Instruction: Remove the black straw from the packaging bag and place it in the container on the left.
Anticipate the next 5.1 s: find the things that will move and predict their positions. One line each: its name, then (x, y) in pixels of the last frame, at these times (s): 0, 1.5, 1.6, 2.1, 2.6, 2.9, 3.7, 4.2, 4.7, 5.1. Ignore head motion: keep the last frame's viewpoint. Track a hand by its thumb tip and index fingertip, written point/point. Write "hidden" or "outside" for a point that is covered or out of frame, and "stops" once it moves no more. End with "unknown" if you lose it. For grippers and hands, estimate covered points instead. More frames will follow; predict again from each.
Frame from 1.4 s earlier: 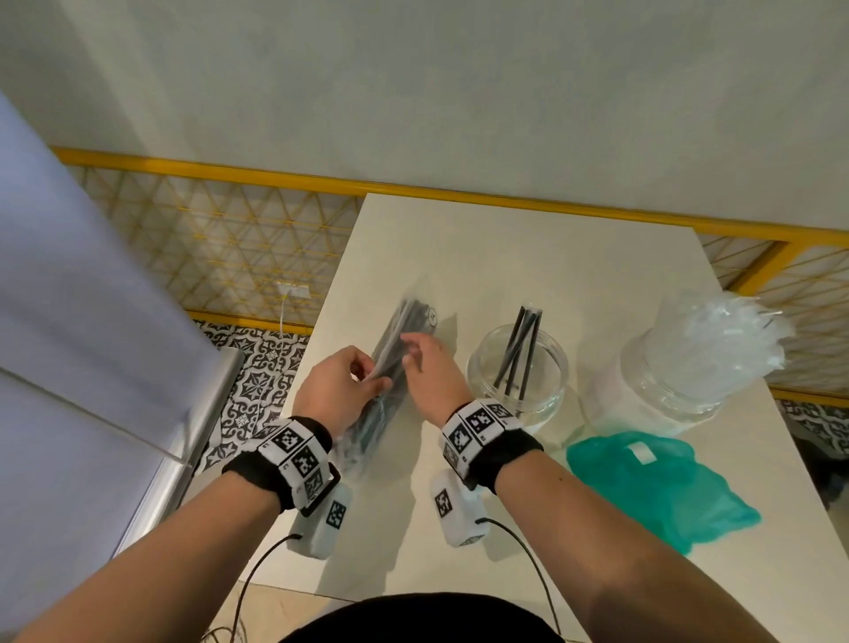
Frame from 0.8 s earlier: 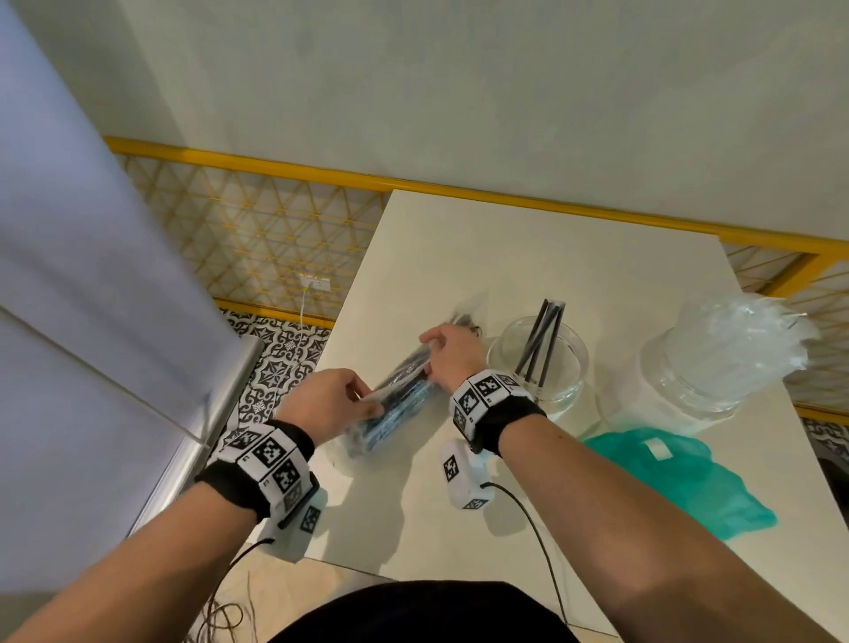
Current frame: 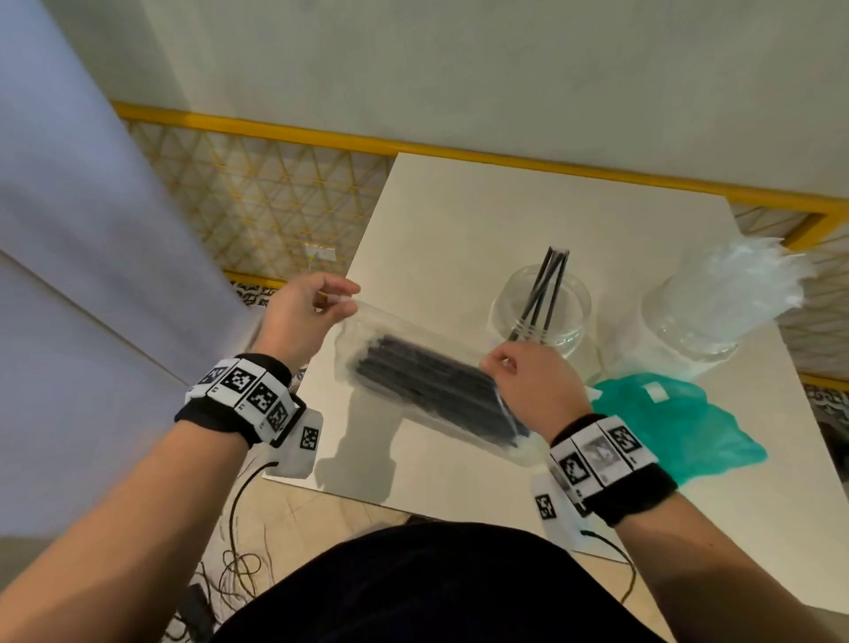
clear plastic packaging bag: (435, 384) (483, 387) (484, 390) (477, 391) (467, 382) (455, 382) (461, 379) (452, 381) (465, 378) (465, 376)
bunch of black straws: hidden hidden hidden hidden (465, 380) (458, 379) (461, 372) (477, 299) (642, 163) (642, 162)
left hand: (357, 303)/(358, 290) (360, 321)/(399, 324) (389, 314)/(407, 326) (410, 355)/(405, 327) (405, 387)/(412, 316) (400, 374)/(407, 322) (408, 367)/(414, 312) (391, 364)/(399, 307) (395, 356)/(404, 304) (393, 354)/(404, 304)
right hand: (488, 357)/(486, 370) (598, 392)/(598, 386) (592, 395)/(574, 383) (562, 398)/(559, 392) (453, 406)/(462, 364) (459, 409)/(464, 369) (464, 390)/(476, 385) (467, 348)/(479, 328) (573, 198)/(581, 192) (574, 207)/(586, 204)

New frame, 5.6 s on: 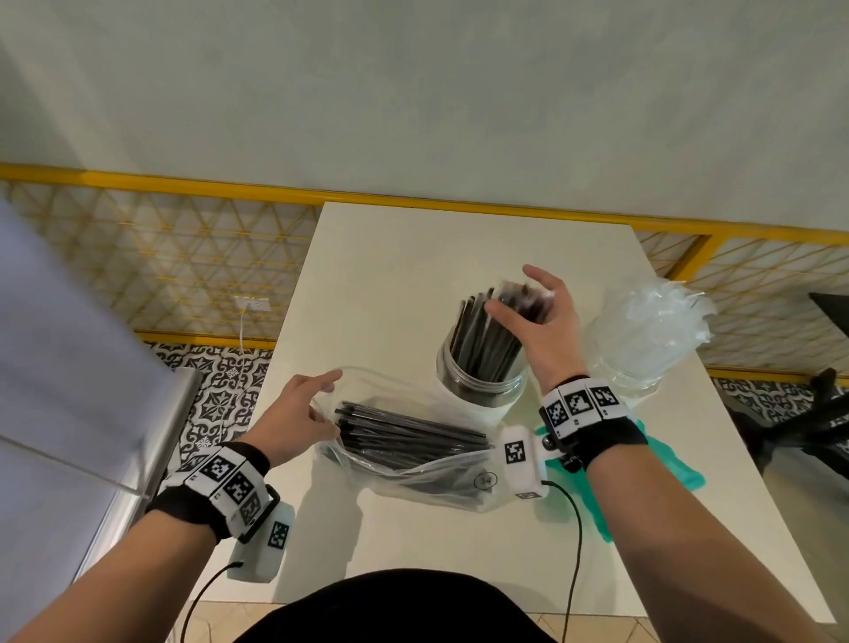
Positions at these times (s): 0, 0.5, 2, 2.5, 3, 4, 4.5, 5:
clear plastic packaging bag: (411, 441) (408, 442) (404, 435) (402, 435) (403, 434) (406, 436) (390, 438) (383, 445)
bunch of black straws: (491, 338) (477, 357) (477, 357) (477, 357) hidden hidden hidden hidden
bunch of black straws: hidden hidden (567, 256) (512, 317) (509, 329) hidden hidden hidden
left hand: (335, 428)/(341, 371) (348, 425)/(342, 369) (339, 434)/(332, 365) (335, 435)/(330, 366) (337, 434)/(332, 365) (336, 431)/(329, 366) (332, 448)/(327, 372) (330, 463)/(326, 376)
right hand: (491, 301)/(523, 275) (442, 333)/(434, 326) (505, 263)/(528, 263) (476, 335)/(504, 320) (474, 339)/(536, 317) (481, 329)/(496, 288) (407, 408)/(393, 408) (389, 482)/(398, 429)

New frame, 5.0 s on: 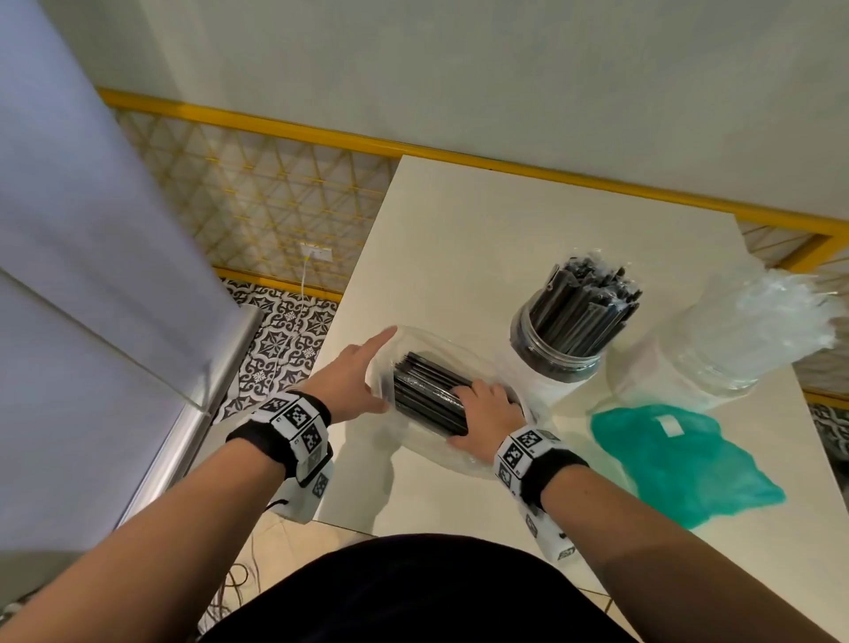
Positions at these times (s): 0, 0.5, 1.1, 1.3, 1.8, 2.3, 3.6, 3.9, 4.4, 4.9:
clear plastic packaging bag: (444, 400) (437, 390) (469, 385) (473, 387) (468, 384) (471, 387) (442, 392) (442, 401) (447, 380) (458, 387)
bunch of black straws: (444, 398) (440, 395) (588, 243) (661, 220) (598, 268) (603, 277) hidden hidden hidden hidden
bunch of black straws: hidden hidden (468, 389) (468, 389) (468, 389) (468, 389) (447, 389) (444, 404) (473, 335) (690, 205)
left hand: (392, 408)/(397, 325) (391, 394)/(392, 316) (401, 376)/(398, 302) (402, 378)/(401, 305) (396, 378)/(393, 306) (394, 378)/(393, 309) (378, 404)/(386, 326) (383, 410)/(394, 331) (384, 379)/(372, 314) (396, 360)/(383, 312)
right hand: (443, 436)/(456, 389) (450, 425)/(453, 410) (523, 274)/(528, 272) (583, 228)/(589, 235) (553, 280)/(572, 282) (546, 299)/(649, 260) (455, 427)/(465, 373) (457, 427)/(465, 395) (472, 369)/(471, 358) (601, 244)/(605, 225)

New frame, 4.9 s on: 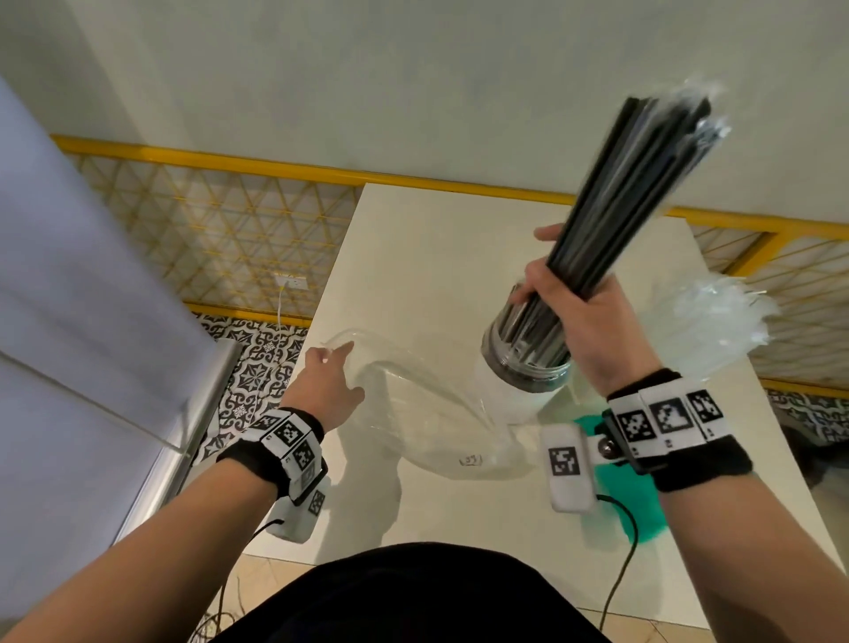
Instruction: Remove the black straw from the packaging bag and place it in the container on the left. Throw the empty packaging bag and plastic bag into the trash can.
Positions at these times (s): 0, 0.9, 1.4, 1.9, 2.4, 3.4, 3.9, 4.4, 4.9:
clear plastic packaging bag: (418, 411) (404, 401) (404, 401) (404, 401) (404, 401) (404, 401) (404, 401) (404, 401) (443, 456)
bunch of black straws: (604, 225) (613, 261) (574, 292) (597, 290) hidden hidden hidden hidden hidden
clear jar with white base: (520, 375) (545, 380) (541, 385) (541, 380) (528, 374) stops
left hand: (360, 388)/(346, 340) (524, 365)/(519, 358) (529, 361)/(521, 356) (530, 364)/(522, 361) (517, 355)/(514, 353) (522, 350)/(509, 331) (553, 266)/(555, 261) (533, 301)/(548, 288) (434, 478)/(412, 414)
right hand: (532, 265)/(534, 246) (550, 260)/(548, 268) (533, 304)/(558, 277) (548, 270)/(605, 202) (555, 267)/(555, 266) (538, 320)/(589, 253) (580, 302)/(577, 287) (568, 328)/(569, 303) (463, 503)/(455, 435)

